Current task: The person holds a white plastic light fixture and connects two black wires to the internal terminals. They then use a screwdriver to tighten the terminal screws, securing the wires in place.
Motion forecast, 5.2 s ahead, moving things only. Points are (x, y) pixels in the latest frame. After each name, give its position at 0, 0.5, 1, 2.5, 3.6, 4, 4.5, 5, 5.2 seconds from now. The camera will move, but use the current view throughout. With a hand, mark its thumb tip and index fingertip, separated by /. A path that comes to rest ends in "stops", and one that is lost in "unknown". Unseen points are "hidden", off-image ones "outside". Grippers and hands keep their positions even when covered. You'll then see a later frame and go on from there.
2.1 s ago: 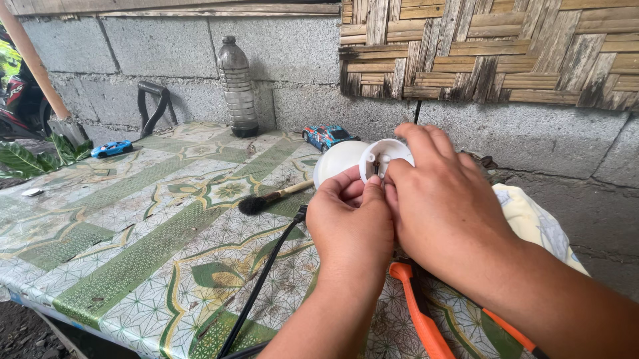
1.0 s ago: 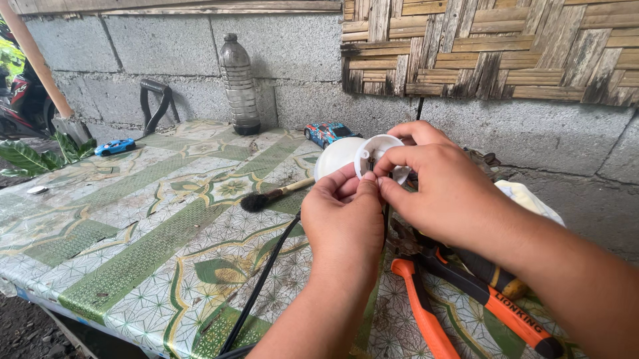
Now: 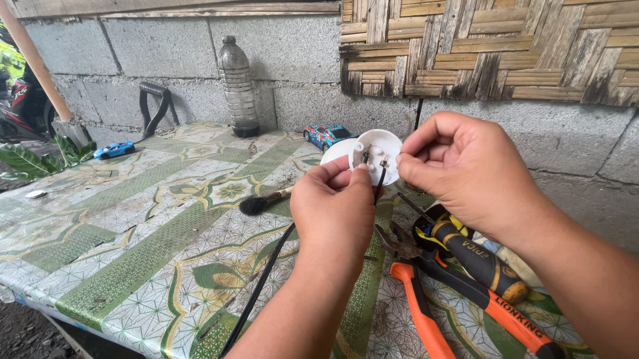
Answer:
white light fixture with bulb: (369, 156) (377, 153) (388, 159) (397, 158) stops
left hand: (363, 167)/(360, 164) (370, 161)/(368, 158) (390, 170)/(382, 165) (397, 168)/(391, 166) (398, 168)/(392, 166) (396, 168)/(390, 168) (396, 169)/(388, 166) (399, 168)/(392, 166) (398, 167)/(393, 164)
right hand: (401, 162)/(404, 154) (406, 150)/(402, 141) (404, 165)/(404, 148) (407, 163)/(405, 147) (409, 163)/(409, 148) (406, 163)/(409, 149) (402, 160)/(414, 147) (403, 158)/(411, 145) (410, 163)/(412, 152)

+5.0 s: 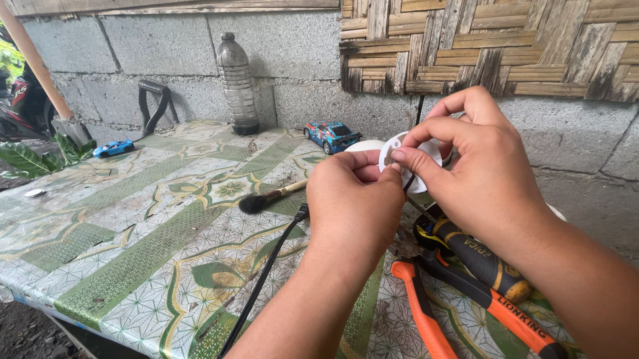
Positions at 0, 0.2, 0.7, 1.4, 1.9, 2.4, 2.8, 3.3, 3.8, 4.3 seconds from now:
right hand: (401, 156)/(409, 142) (408, 161)/(410, 150) (413, 158)/(412, 144) (409, 163)/(422, 152) (409, 160)/(418, 149) (408, 157)/(412, 149) (410, 164)/(412, 150) (415, 161)/(413, 151) (417, 162)/(426, 152) (411, 160)/(417, 148)

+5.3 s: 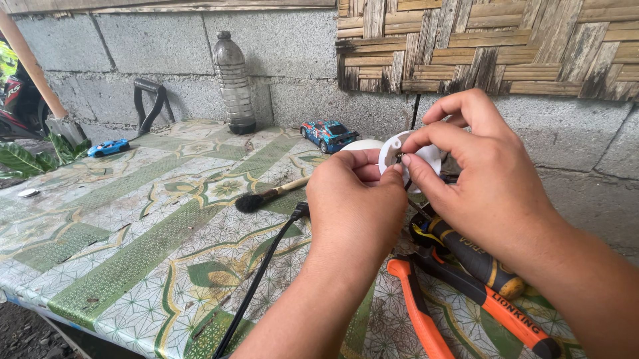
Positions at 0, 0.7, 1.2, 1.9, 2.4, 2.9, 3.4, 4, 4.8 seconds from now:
white light fixture with bulb: (394, 157) (395, 157) (393, 157) (395, 158) (395, 157) (395, 158) (387, 161) (385, 169) (386, 168)
left hand: (397, 168)/(386, 161) (397, 166)/(387, 162) (396, 167)/(385, 162) (398, 167)/(387, 163) (397, 169)/(387, 164) (399, 169)/(388, 164) (395, 173)/(384, 166) (396, 185)/(384, 173) (395, 182)/(383, 172)
right hand: (409, 166)/(410, 149) (417, 163)/(415, 142) (406, 168)/(414, 150) (409, 166)/(408, 148) (410, 166)/(414, 151) (410, 165)/(413, 149) (403, 167)/(410, 154) (407, 178)/(411, 165) (414, 188)/(407, 163)

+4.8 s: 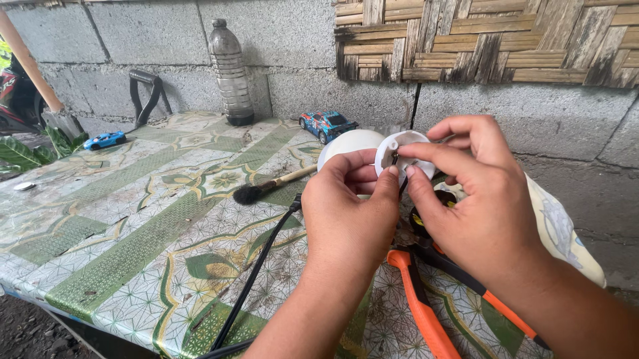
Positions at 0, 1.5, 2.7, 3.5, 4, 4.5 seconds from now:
right hand: (412, 176)/(405, 150) (410, 165)/(418, 152) (411, 169)/(419, 156) (413, 170)/(413, 152) stops

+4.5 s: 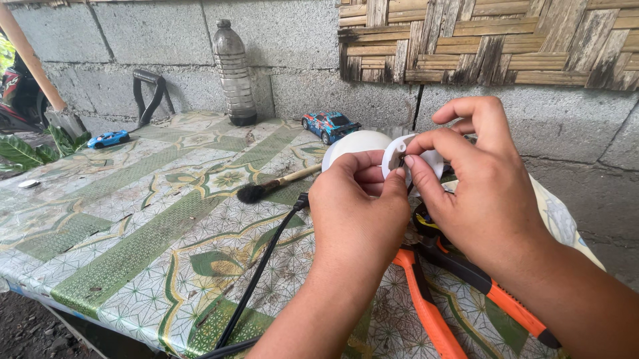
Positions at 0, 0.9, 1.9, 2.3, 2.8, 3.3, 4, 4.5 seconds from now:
white light fixture with bulb: (389, 159) (387, 157) (347, 153) (345, 151) (338, 152) stops
black and yellow screwdriver: hidden hidden (459, 222) (484, 195) (461, 225) (458, 225) (468, 242) (456, 247)
left hand: (398, 171)/(389, 162) (398, 173)/(387, 166) (353, 164)/(343, 156) (350, 164)/(340, 157) (341, 166)/(333, 157) (342, 171)/(334, 162) (349, 174)/(340, 164) (348, 174)/(340, 164)
right hand: (412, 166)/(417, 152) (408, 159)/(417, 151) (463, 243)/(488, 234) (496, 204)/(495, 196) (479, 238)/(471, 228) (477, 246)/(472, 230) (486, 227)/(471, 274) (479, 232)/(452, 275)

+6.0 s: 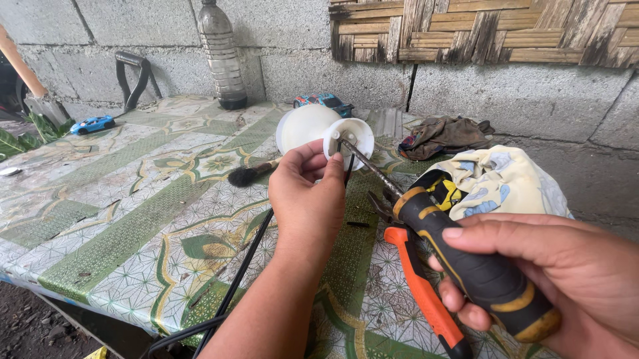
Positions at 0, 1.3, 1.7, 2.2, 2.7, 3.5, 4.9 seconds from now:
black and yellow screwdriver: (445, 235) (456, 232) (449, 230) (449, 225) (449, 217) (458, 214) (455, 218)
right hand: (457, 232)/(444, 256) (465, 240)/(448, 241) (462, 216)/(440, 246) (474, 208)/(438, 248) (462, 214)/(464, 230) (482, 192)/(453, 243) (475, 199)/(451, 230)

